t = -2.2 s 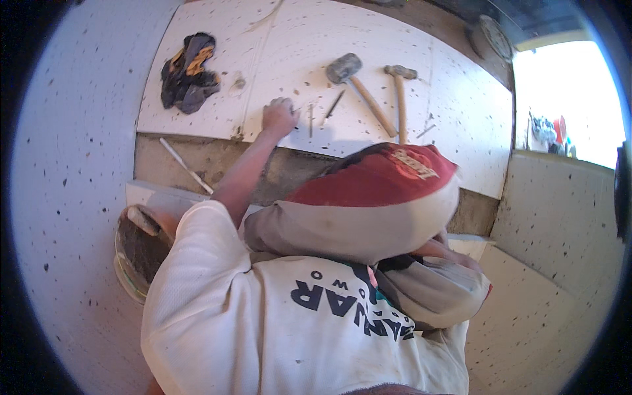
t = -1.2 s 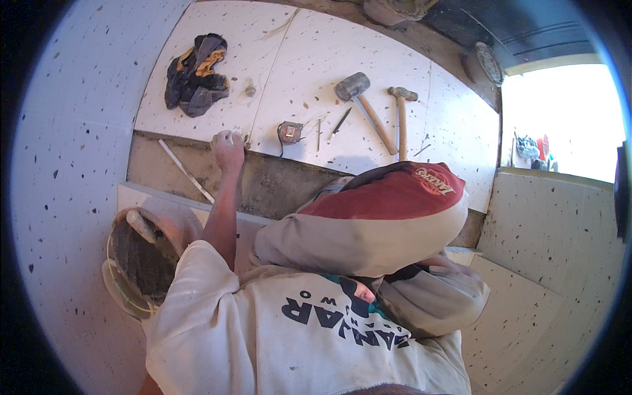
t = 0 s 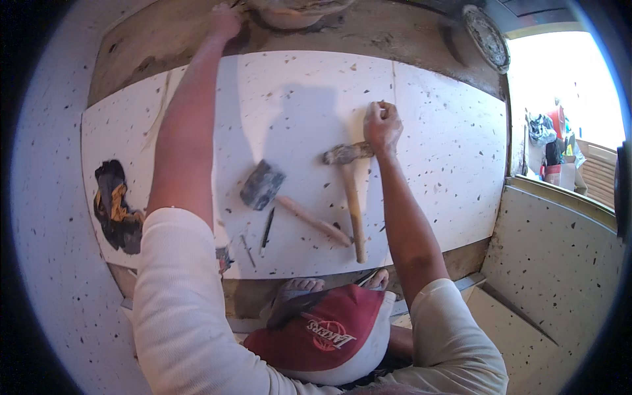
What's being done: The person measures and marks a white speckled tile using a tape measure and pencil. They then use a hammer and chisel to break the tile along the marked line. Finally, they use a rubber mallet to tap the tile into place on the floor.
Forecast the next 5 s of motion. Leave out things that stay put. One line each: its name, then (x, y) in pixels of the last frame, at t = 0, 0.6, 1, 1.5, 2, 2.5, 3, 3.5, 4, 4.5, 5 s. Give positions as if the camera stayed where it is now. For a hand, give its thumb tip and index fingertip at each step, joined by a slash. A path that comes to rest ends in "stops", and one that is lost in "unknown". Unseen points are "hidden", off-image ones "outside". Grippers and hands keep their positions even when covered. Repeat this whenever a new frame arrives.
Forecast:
chisel with orange grip and guard: hidden hidden hidden (171, 26) (174, 219) (344, 331) (500, 319) (504, 266) (499, 241) (473, 211) (480, 224)
small steel hammer with wooden handle: (353, 193) (353, 193) (353, 193) (353, 193) (353, 187) (438, 269) (502, 344) (478, 322) (474, 292) (495, 284) (497, 280)
left hand: (234, 13)/(228, 6) (233, 1)/outside (228, 2)/outside (172, 55)/(181, 47) (220, 237)/(211, 216) (359, 321)/(371, 299) (503, 319)/(496, 315) (495, 277)/(500, 270) (496, 251)/(497, 245) (458, 219)/(468, 215) (469, 233)/(480, 228)
right hand: (374, 105)/(378, 107) (366, 108)/(370, 112) (368, 109)/(374, 111) (375, 106)/(379, 111) (340, 201)/(348, 188) (426, 259)/(416, 253) (491, 339)/(491, 326) (465, 323)/(466, 318) (461, 300)/(460, 296) (483, 290)/(481, 286) (486, 285)/(480, 283)

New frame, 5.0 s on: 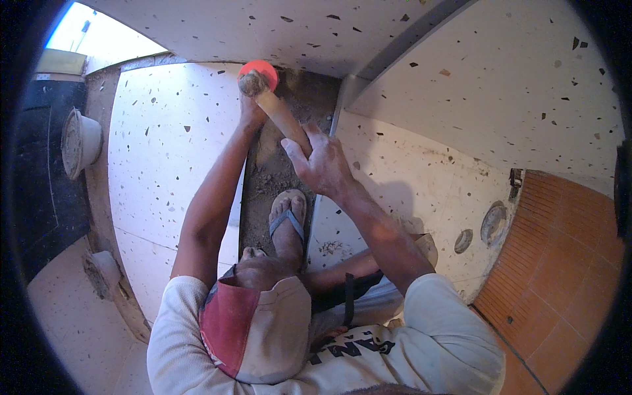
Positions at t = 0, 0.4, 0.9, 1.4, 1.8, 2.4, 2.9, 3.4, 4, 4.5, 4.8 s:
chisel with orange grip and guard: (261, 76) (280, 82) (285, 84) (282, 83) (274, 83) (270, 80) (272, 79) (270, 82) (270, 81) (257, 87) (272, 86)
small steel hammer with wooden handle: (279, 116) (284, 122) (292, 128) (300, 130) (296, 123) (289, 135) (300, 120) (294, 126) (302, 124) (291, 130) (298, 128)
left hand: (275, 94)/(267, 76) (287, 98)/(281, 82) (288, 100)/(284, 86) (281, 102)/(278, 90) (278, 102)/(275, 89) (276, 98)/(274, 85) (278, 101)/(275, 88) (277, 98)/(275, 84) (282, 98)/(279, 83) (262, 102)/(258, 87) (276, 99)/(274, 83)
right hand: (288, 141)/(300, 136) (293, 149)/(305, 140) (301, 156)/(316, 146) (309, 159)/(321, 147) (305, 153)/(317, 143) (304, 158)/(317, 146) (305, 147)/(318, 137) (304, 154)/(318, 146) (311, 151)/(323, 145) (301, 156)/(313, 146) (306, 154)/(320, 147)

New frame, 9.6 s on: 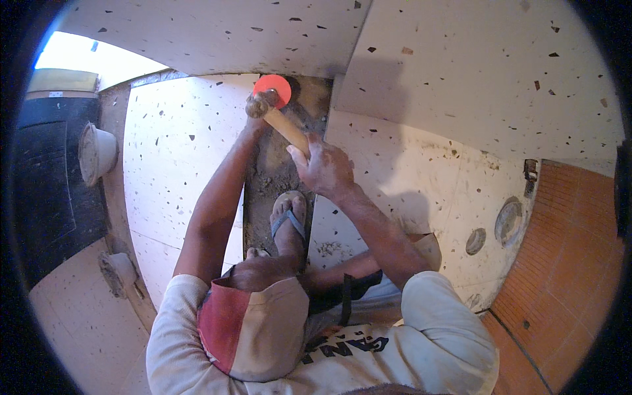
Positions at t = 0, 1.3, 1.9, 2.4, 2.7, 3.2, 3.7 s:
chisel with orange grip and guard: (273, 92) (296, 131) (287, 148) stops
small steel hammer with wooden handle: (285, 127) (464, 231) (455, 229) (456, 217) stops
left hand: (283, 105)/(278, 93) (304, 140)/(291, 131) (284, 203)/(275, 197) (257, 242)/(254, 239) (262, 240)/(257, 238) (229, 237)/(224, 235) (208, 241)/(207, 238)
right hand: (291, 151)/(309, 145) (455, 243)/(465, 240) (446, 241)/(457, 241) (444, 230)/(455, 227) (441, 232)/(449, 230) (437, 237)/(442, 236) (441, 247)/(456, 242)

